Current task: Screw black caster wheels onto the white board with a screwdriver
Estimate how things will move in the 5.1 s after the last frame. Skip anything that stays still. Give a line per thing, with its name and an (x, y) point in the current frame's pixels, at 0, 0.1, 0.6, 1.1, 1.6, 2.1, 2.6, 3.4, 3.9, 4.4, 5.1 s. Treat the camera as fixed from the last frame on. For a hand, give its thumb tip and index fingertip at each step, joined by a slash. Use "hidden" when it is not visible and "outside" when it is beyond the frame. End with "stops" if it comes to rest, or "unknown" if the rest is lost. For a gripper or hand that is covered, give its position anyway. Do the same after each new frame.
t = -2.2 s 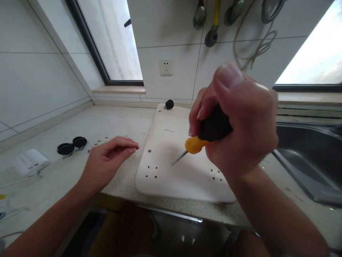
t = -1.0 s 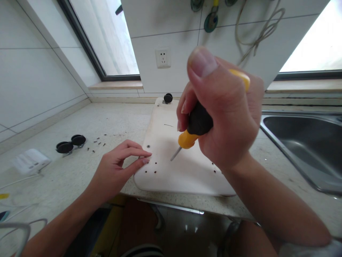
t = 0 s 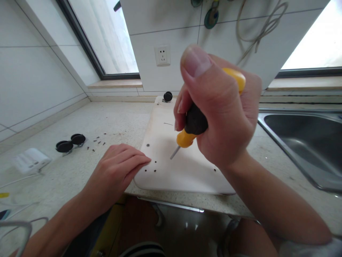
yellow and black screwdriver: (192, 127) (192, 127) (193, 124) (188, 112) (180, 120) (175, 121) (181, 116) (184, 116) (186, 115) (187, 113) (210, 100)
black caster wheel: hidden hidden hidden hidden hidden hidden hidden hidden hidden (102, 156) (134, 164)
small black screw: (150, 157) (150, 157) (151, 158) (160, 152) (160, 153) (161, 153) hidden hidden hidden hidden hidden
left hand: (145, 162)/(150, 162) (146, 164)/(151, 164) (147, 163)/(151, 162) (155, 171)/(163, 157) (157, 176)/(163, 158) (157, 176)/(164, 160) (156, 174)/(158, 157) (116, 136)/(115, 136) (104, 137)/(103, 142) unknown

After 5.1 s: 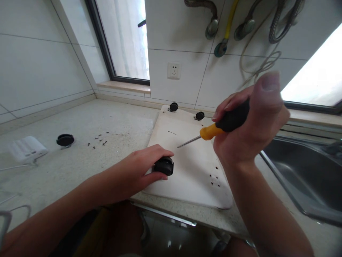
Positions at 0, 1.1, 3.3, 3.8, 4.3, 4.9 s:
yellow and black screwdriver: (224, 125) (208, 127) (210, 143) (208, 146) (209, 147) (206, 143)
black caster wheel: (164, 166) (158, 171) (151, 167) (158, 168) (162, 169) (165, 170)
left hand: (165, 172)/(173, 157) (156, 179)/(176, 164) (108, 145)/(104, 143) (156, 181)/(163, 161) (158, 177)/(163, 166) (130, 141)/(132, 133)
right hand: (258, 70)/(232, 112) (234, 87)/(213, 115) (245, 94)/(224, 132) (240, 95)/(226, 134) (240, 99)/(232, 137) (241, 97)/(225, 132)

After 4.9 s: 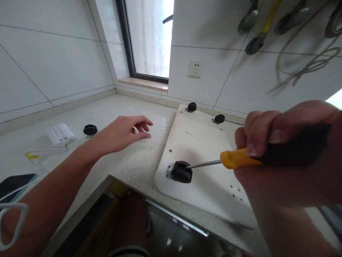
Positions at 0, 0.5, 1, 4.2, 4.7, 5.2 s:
yellow and black screwdriver: (256, 155) (256, 156) (255, 156) (255, 155) (236, 152) (215, 148)
left hand: (150, 138)/(151, 130) (124, 138)/(122, 137) (129, 131)/(128, 132) (166, 169)/(168, 170) (186, 182)/(186, 167) (184, 182)/(183, 166)

